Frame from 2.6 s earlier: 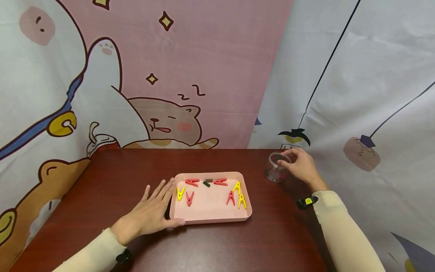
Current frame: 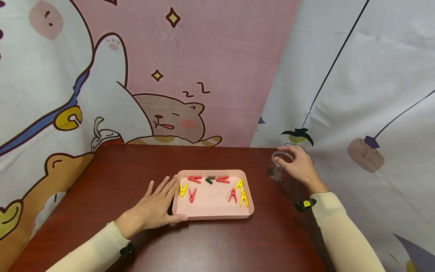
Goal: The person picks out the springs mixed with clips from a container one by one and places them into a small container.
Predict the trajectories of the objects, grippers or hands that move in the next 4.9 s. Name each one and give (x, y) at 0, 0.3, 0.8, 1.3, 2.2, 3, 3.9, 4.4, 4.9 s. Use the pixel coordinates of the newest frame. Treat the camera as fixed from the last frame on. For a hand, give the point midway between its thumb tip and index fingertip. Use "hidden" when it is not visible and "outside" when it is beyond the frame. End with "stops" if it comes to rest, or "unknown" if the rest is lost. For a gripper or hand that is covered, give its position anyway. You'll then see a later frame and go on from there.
right hand: (281, 154) (278, 154) (272, 155) (260, 159) (241, 164) (232, 167) (222, 173) (217, 177) (215, 180)

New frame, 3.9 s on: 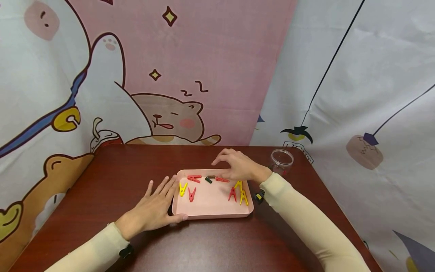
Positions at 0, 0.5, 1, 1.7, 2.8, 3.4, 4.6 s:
right hand: (221, 172) (216, 176) (214, 179) (211, 183) (212, 182) (212, 182) (213, 178)

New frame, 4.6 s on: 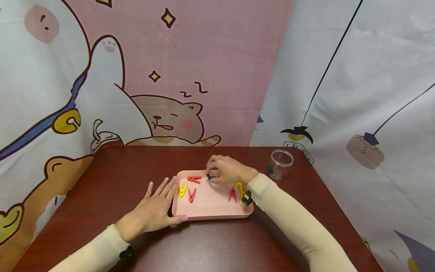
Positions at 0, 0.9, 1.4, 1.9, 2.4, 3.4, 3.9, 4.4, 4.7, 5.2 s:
dark green spring: (209, 177) (214, 173) (218, 171) (224, 169) (229, 167) (244, 162) (252, 160) (261, 156) (266, 156) (272, 154)
right hand: (213, 179) (218, 175) (222, 173) (228, 171) (234, 169) (249, 163) (256, 161) (265, 158) (270, 157) (276, 156)

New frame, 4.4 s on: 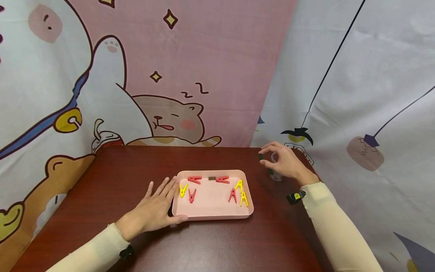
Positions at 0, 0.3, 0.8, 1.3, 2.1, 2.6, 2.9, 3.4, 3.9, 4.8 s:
dark green spring: (261, 157) (266, 156) (272, 155) (276, 154) (280, 155) (282, 156) (282, 155) (277, 170) stops
right hand: (265, 159) (270, 158) (276, 157) (281, 157) (285, 156) (286, 157) (286, 157) (285, 156) stops

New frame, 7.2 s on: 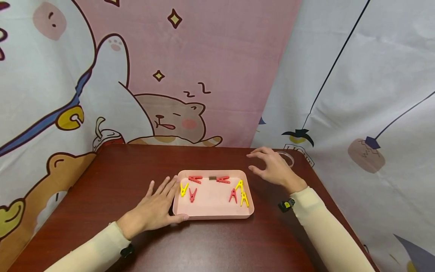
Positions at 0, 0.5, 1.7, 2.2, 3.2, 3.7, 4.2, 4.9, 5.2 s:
right hand: (253, 163) (246, 167) (230, 172) (221, 176) (219, 182) (220, 185) (218, 183) (220, 177) (223, 176)

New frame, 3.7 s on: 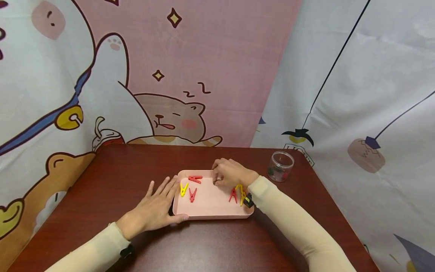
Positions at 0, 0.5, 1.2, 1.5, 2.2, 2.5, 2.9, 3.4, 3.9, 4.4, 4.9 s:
brown spring: (217, 179) (214, 179) (217, 174) (220, 173) (227, 171) (230, 170) (236, 170) (245, 167) (251, 164) (258, 161) (265, 158)
right hand: (220, 185) (218, 183) (220, 177) (223, 176) (230, 175) (234, 174) (240, 173) (248, 170) (255, 167) (262, 163) (270, 161)

